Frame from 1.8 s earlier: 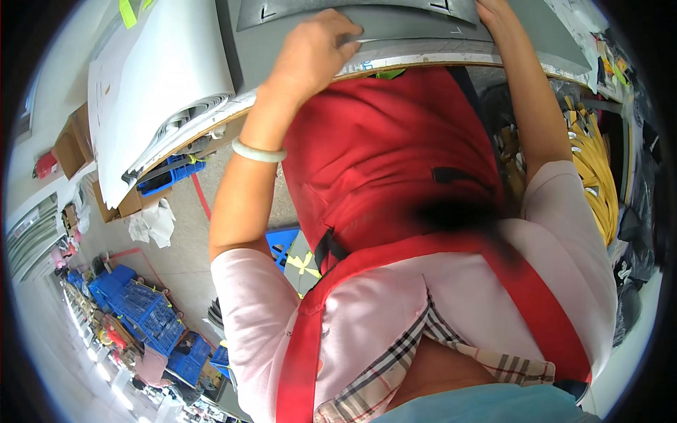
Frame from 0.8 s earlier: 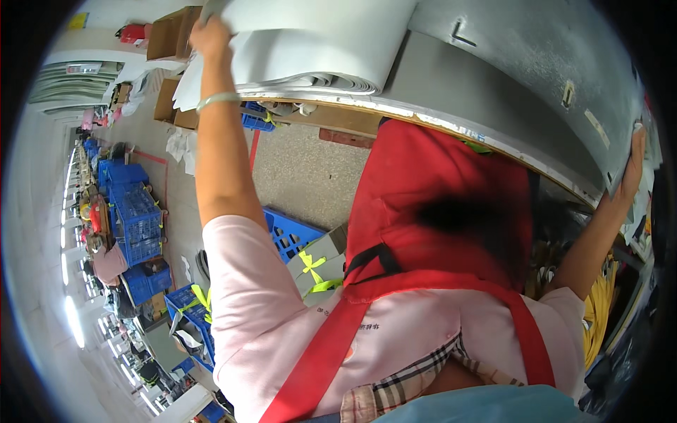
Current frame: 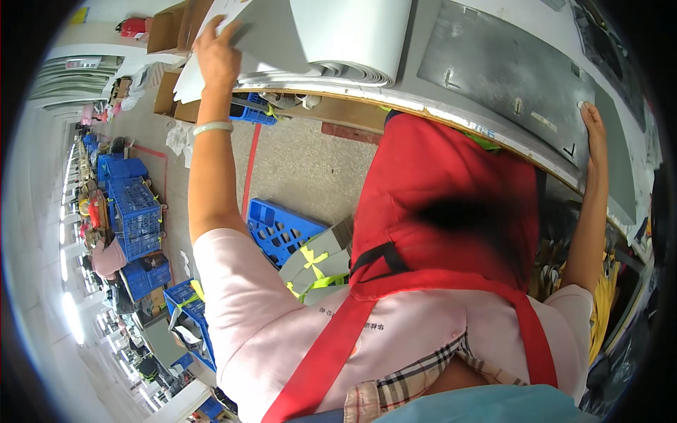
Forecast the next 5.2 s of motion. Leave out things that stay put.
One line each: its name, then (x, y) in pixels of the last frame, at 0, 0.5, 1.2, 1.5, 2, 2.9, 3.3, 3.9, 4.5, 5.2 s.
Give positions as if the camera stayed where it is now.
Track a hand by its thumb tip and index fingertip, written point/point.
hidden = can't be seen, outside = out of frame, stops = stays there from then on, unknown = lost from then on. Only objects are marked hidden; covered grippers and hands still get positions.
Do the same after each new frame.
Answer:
gray slotted marking template: (510, 76) (519, 85) (510, 91) (505, 96) (503, 101) (498, 89) (497, 90) (506, 97) (502, 81) (502, 81)
white tailor's chalk: (581, 105) (588, 116) hidden hidden hidden hidden hidden hidden (560, 130) (565, 143)
gray fabric sheet with white backing: (301, 32) (324, 38) (327, 26) stops
left hand: (229, 42)/(238, 18) (225, 62)/(216, 70) (457, 88)/(453, 74) (457, 100)/(452, 82) (452, 105)/(448, 91) (445, 103)/(441, 94) (447, 104)/(443, 94) (496, 107)/(488, 97) (528, 98)/(529, 89) (530, 97)/(530, 87)
right hand: (582, 105)/(578, 101) (590, 116)/(586, 114) (580, 95)/(582, 98) (577, 94)/(579, 99) (576, 94)/(577, 99) (568, 91)/(569, 94) (566, 90)/(569, 94) (572, 95)/(574, 99) (565, 132)/(564, 133) (567, 144)/(568, 151)

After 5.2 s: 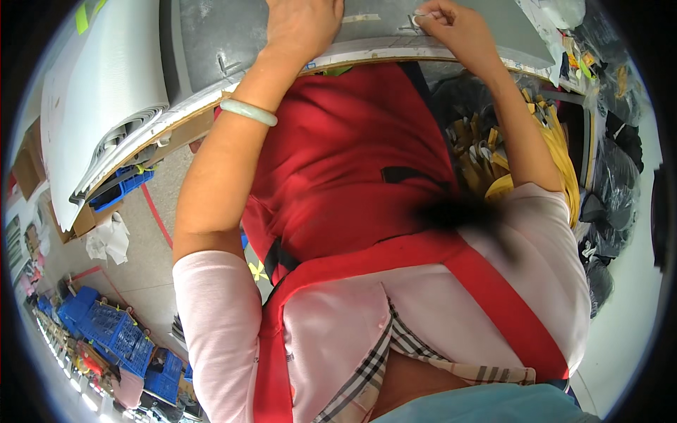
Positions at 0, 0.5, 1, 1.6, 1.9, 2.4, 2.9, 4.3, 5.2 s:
gray slotted marking template: (301, 13) (301, 13) (301, 13) (301, 13) (301, 13) (301, 13) (301, 13) (301, 13) outside
white tailor's chalk: (417, 18) outside outside outside outside outside outside outside hidden
left hand: outside outside (340, 4)/outside (343, 2)/outside (347, 2)/outside (355, 2)/outside outside outside (326, 54)/(329, 34)
right hand: (419, 18)/(425, 24) outside outside outside outside outside outside outside outside

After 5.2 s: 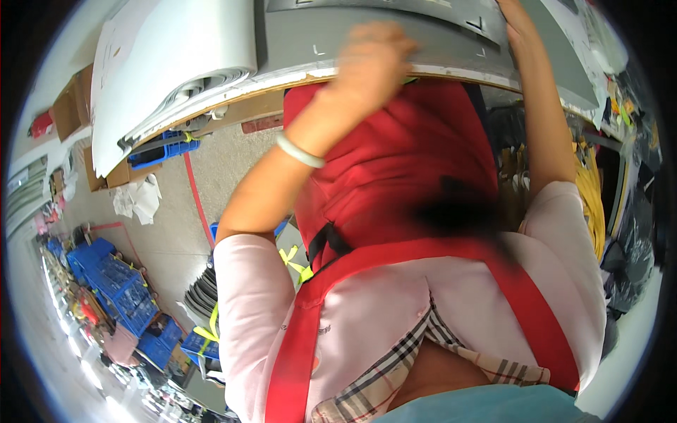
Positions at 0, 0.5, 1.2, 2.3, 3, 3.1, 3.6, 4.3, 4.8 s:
gray slotted marking template: (394, 5) (384, 7) (384, 13) (404, 13) (390, 29) (387, 30) (382, 24) (378, 17) (401, 28)
white tailor's chalk: hidden hidden (507, 13) outside hidden hidden hidden hidden hidden
gray fabric sheet with white backing: (428, 44) (428, 44) (551, 48) (184, 41) stops
left hand: (408, 62)/(414, 46) (397, 49)/(413, 36) (462, 15)/(460, 9) (121, 73)/(98, 75) (323, 60)/(317, 47) (323, 60)/(315, 49) (323, 59)/(312, 52) (324, 61)/(312, 54) (428, 14)/(415, 13)
right hand: outside outside (505, 15)/(496, 6) outside outside outside outside outside outside

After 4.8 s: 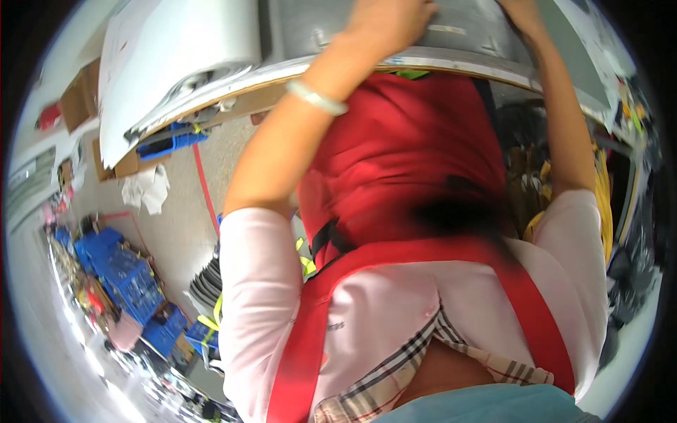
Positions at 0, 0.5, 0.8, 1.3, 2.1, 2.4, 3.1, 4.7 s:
gray slotted marking template: (407, 21) (393, 4) stops
white tailor's chalk: hidden (481, 24) (486, 46) (492, 39) outside outside outside outside
left hand: (434, 6)/(420, 5) (424, 4)/outside (430, 5)/outside (429, 3)/outside (429, 11)/outside (431, 11)/outside (434, 10)/outside (445, 10)/outside
right hand: outside (488, 27)/(489, 32) (493, 47)/(494, 46) (494, 39)/(498, 44) outside outside outside outside

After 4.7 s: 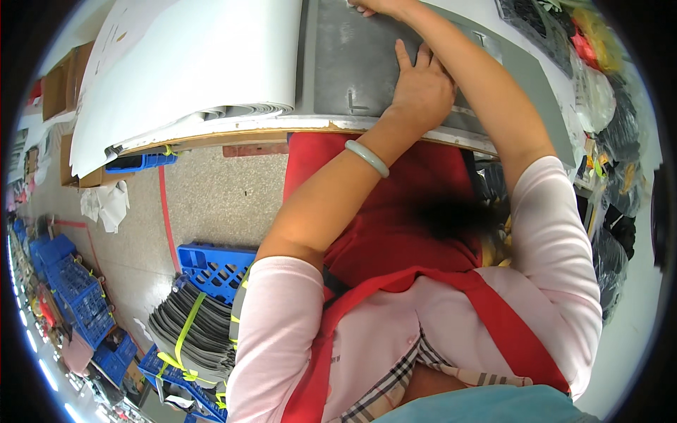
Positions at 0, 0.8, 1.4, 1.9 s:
white tailor's chalk: (350, 4) (350, 47) (350, 96) (495, 63)
right hand: outside/(353, 3) (364, 82)/(372, 75) (360, 93)/(372, 78) (499, 64)/(499, 61)

